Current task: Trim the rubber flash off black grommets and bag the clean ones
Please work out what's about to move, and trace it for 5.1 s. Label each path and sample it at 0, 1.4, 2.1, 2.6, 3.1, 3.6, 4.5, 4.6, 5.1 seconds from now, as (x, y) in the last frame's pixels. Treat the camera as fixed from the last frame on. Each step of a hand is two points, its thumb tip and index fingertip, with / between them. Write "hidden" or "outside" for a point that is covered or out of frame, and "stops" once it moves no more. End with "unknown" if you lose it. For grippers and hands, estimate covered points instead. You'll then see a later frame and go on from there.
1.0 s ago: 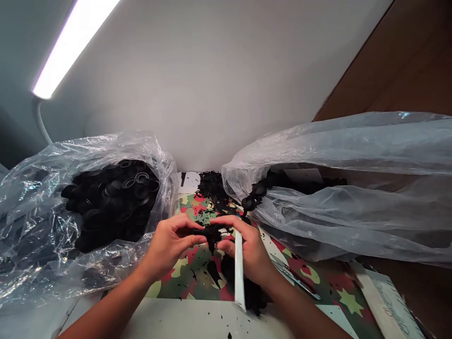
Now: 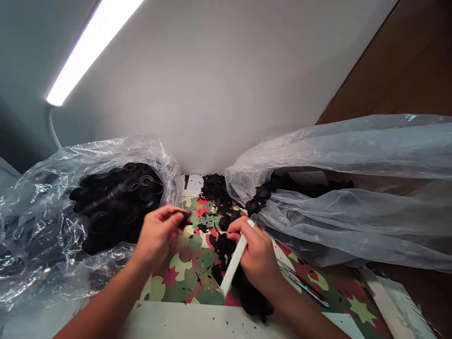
white-handled trimming knife: (237, 258) (241, 263) (252, 290) (262, 269) (255, 270) (253, 274) (257, 269) (257, 276) (262, 244)
black ribbed rubber grommet: (183, 218) (206, 234) (207, 241) (204, 238) (202, 240) (205, 238) (203, 238) (203, 238) (205, 233)
left hand: (192, 213)/(186, 214) (209, 243)/(208, 229) (213, 239)/(211, 244) (211, 240)/(207, 246) (210, 239)/(208, 246) (213, 241)/(209, 246) (210, 237)/(207, 241) (210, 237)/(207, 241) (209, 236)/(206, 227)
right hand: (233, 235)/(226, 241) (224, 227)/(219, 235) (227, 235)/(214, 229) (217, 243)/(220, 249) (215, 245)/(215, 251) (222, 233)/(215, 235) (216, 242)/(217, 251) (215, 240)/(214, 250) (227, 223)/(227, 232)

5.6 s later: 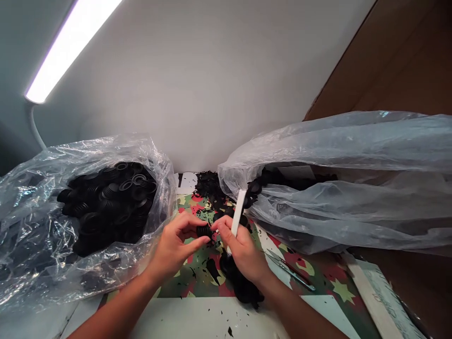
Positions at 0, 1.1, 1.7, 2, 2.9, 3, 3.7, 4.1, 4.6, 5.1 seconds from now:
white-handled trimming knife: (237, 217) (264, 266) (278, 260) (279, 260) (262, 253) (258, 252) (216, 255) (224, 222) (213, 240) (218, 236)
black ribbed rubber grommet: (203, 232) (202, 225) (200, 230) (136, 178) (131, 173) stops
black ribbed rubber grommet: hidden hidden hidden (202, 241) (208, 226) (205, 224) (193, 239) (196, 233) (191, 232) (198, 234)
left hand: (209, 237)/(206, 228) (198, 227)/(196, 218) (197, 227)/(200, 223) (136, 183)/(142, 176) (208, 229)/(202, 231) (204, 222)/(200, 229) (198, 227)/(198, 235) (212, 240)/(205, 224) (204, 235)/(204, 229) (206, 234)/(211, 230)
right hand: (219, 222)/(214, 235) (220, 236)/(221, 238) (231, 228)/(233, 234) (232, 231)/(236, 239) (241, 215)/(226, 218) (243, 217)/(226, 211) (206, 233)/(192, 231) (202, 223)/(208, 232) (203, 229)/(203, 228) (216, 229)/(212, 233)

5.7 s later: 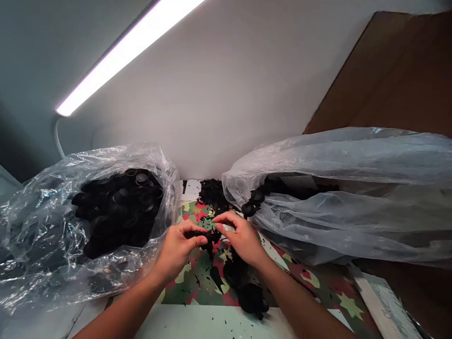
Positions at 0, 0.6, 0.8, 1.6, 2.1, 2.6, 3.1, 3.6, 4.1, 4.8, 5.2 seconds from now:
white-handled trimming knife: (229, 228) (218, 244) (240, 222) (259, 263) (251, 261) (246, 267) (260, 240) (251, 259) (255, 264) (232, 259) (225, 262)
left hand: (209, 237)/(208, 235) (215, 242)/(217, 242) (210, 244)/(210, 235) (209, 240)/(204, 241) (209, 240)/(204, 243) (211, 241)/(205, 241) (208, 237)/(201, 232) (213, 239)/(207, 229) (210, 234)/(207, 224) (211, 244)/(208, 229) (208, 241)/(206, 233)
right hand: (217, 223)/(214, 227) (219, 229)/(218, 236) (232, 211)/(232, 223) (215, 240)/(214, 246) (215, 243)/(211, 248) (217, 235)/(211, 240) (224, 221)/(227, 230) (212, 227)/(215, 242) (214, 227)/(216, 241) (214, 231)/(210, 225) (210, 232)/(208, 235)

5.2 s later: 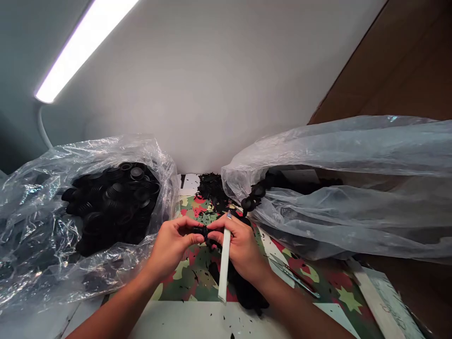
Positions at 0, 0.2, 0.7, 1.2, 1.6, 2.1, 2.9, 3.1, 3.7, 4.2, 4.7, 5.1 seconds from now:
white-handled trimming knife: (225, 260) (224, 259) (233, 247) (222, 245) (216, 261) (221, 254) (220, 258) (231, 261) (241, 262) (266, 254) (249, 268) (247, 267)
black ribbed rubber grommet: (198, 232) (199, 233) (206, 235) (194, 222) (197, 230) (200, 231) (191, 219) (196, 223) (203, 228) (199, 229) (196, 230) (195, 231)
left hand: (207, 238)/(204, 230) (208, 238)/(204, 236) (211, 238)/(211, 236) (198, 223)/(194, 226) (207, 232)/(204, 233) (204, 233)/(202, 226) (196, 222)/(195, 214) (203, 228)/(201, 219) (207, 234)/(207, 223) (202, 228)/(204, 229) (197, 228)/(201, 230) (197, 230)/(201, 232)
right hand: (209, 230)/(206, 232) (207, 230)/(205, 230) (214, 221)/(217, 230) (220, 219)/(216, 220) (209, 224)/(206, 230) (215, 224)/(211, 232) (209, 226)/(211, 236) (208, 222)/(208, 233) (210, 223)/(214, 237) (228, 214)/(215, 216) (212, 238)/(211, 243) (213, 237)/(210, 245)

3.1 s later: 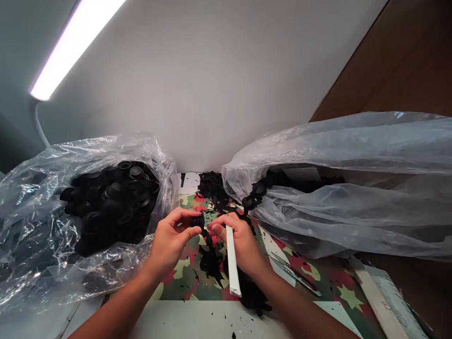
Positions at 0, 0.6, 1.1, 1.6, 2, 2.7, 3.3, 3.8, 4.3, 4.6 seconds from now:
white-handled trimming knife: (232, 261) (243, 261) (267, 253) (251, 268) (248, 267) (257, 244) (257, 225) (257, 231) (247, 244) (261, 234)
black ribbed rubber grommet: (196, 222) (204, 228) (199, 228) (196, 229) (196, 231) (192, 223) (157, 192) (134, 172) stops
black rubber grommet with flash: (253, 297) (253, 297) (253, 297) (253, 297) (253, 297) (253, 297) (253, 297) (232, 256) (208, 223) (203, 218)
left hand: (203, 228)/(201, 218) (207, 233)/(208, 222) (202, 227)/(204, 229) (197, 227)/(201, 230) (198, 229)/(202, 232) (191, 223)/(196, 215) (128, 163)/(133, 165) (221, 256)/(235, 239) (213, 229)/(204, 217) (207, 224)/(199, 216)
right hand: (209, 222)/(208, 232) (211, 222)/(215, 236) (229, 213)/(215, 216) (213, 238)/(212, 243) (213, 236)/(211, 244) (224, 219)/(223, 224) (230, 211)/(234, 219) (235, 204)/(229, 212) (220, 215)/(213, 220) (229, 212)/(220, 211)

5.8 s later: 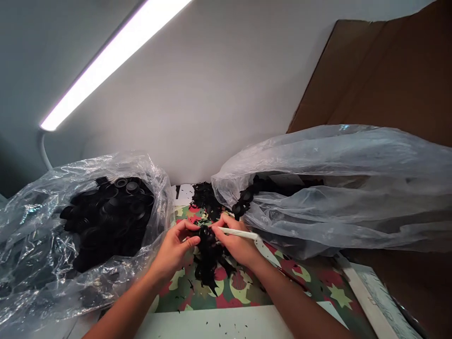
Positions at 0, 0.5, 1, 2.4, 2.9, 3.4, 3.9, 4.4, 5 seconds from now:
white-handled trimming knife: (238, 233) (250, 254) (221, 260) (241, 239) (242, 256) (239, 271) (253, 246) (243, 253) (211, 262)
black rubber grommet with flash: (204, 234) (201, 236) (196, 245) (199, 241) (195, 240) (194, 243) (192, 234) (196, 238) (197, 241)
left hand: (204, 236)/(199, 232) (204, 244)/(197, 226) (207, 249)/(205, 237) (205, 247)/(201, 238) (206, 246)/(202, 234) (206, 248)/(202, 236) (201, 237)/(198, 224) (204, 244)/(204, 228) (198, 245)/(206, 239)
right hand: (215, 225)/(219, 233) (221, 228)/(216, 235) (204, 236)/(203, 243) (220, 224)/(220, 231) (208, 239)/(210, 248) (208, 237)/(203, 242) (215, 228)/(217, 239) (209, 236)/(205, 241) (203, 238)/(201, 236)

